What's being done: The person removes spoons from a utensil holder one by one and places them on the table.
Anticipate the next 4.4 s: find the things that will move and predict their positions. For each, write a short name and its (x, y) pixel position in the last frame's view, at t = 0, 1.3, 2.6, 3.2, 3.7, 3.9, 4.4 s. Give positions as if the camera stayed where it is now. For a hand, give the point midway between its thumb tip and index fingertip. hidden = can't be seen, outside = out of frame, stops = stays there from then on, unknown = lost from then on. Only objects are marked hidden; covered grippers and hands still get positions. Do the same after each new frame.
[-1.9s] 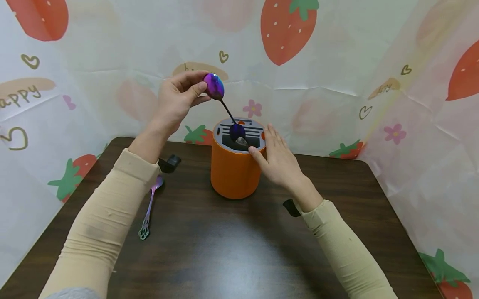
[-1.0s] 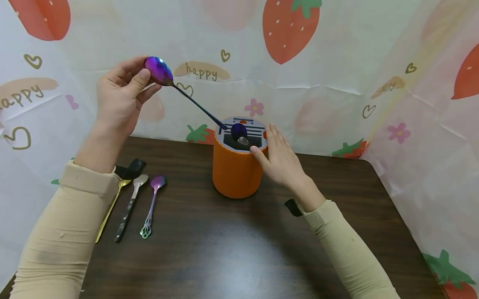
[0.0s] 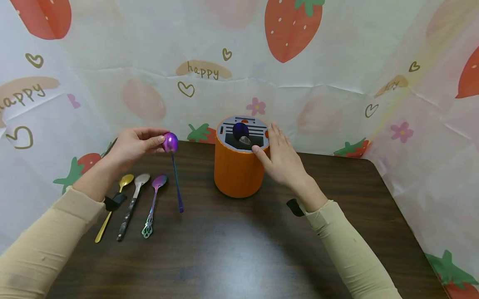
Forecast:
iridescent long-handled spoon: (176, 174) (176, 200) (174, 204) stops
left hand: (171, 137) (181, 165) (179, 170) (184, 147) (191, 125) (200, 120) (226, 120)

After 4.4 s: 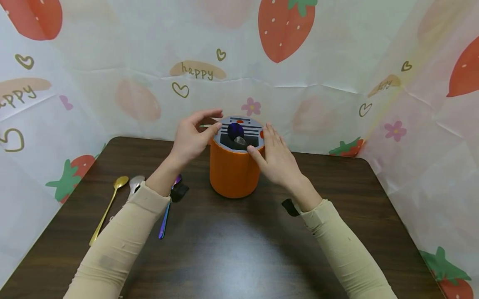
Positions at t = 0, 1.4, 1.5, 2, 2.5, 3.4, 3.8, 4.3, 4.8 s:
dark purple long-handled spoon: (236, 133) (237, 133) (237, 132) (235, 133) (233, 130) (208, 115) (195, 121) (184, 150) (184, 182)
left hand: (220, 120) (233, 126) (232, 125) (224, 116) (210, 106) (173, 96) (154, 101) (156, 124) (176, 147)

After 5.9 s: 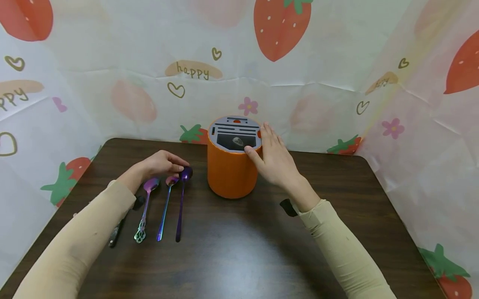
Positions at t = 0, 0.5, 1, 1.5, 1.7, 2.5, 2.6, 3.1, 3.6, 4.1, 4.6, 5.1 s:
left hand: (187, 166) (190, 171) (190, 172) (190, 172) (190, 169) (189, 137) (191, 132) (214, 129) (229, 137) (235, 142) (235, 138) (232, 131)

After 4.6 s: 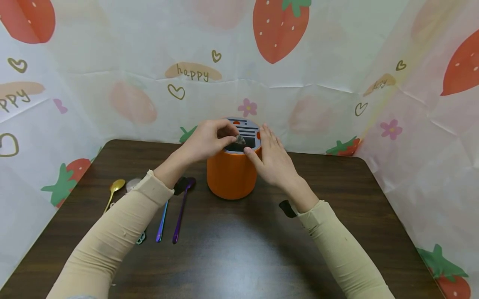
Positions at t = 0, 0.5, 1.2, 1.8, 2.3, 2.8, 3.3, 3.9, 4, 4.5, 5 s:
steel spoon with pink handle: (241, 143) (238, 143) (235, 135) (213, 118) (199, 141) (201, 184) (199, 208) (200, 211) (199, 212) (200, 214) (201, 216)
left hand: (235, 139) (232, 133) (217, 115) (186, 102) (170, 118) (188, 151) (199, 171) (201, 177) (201, 179) (202, 183) (202, 184)

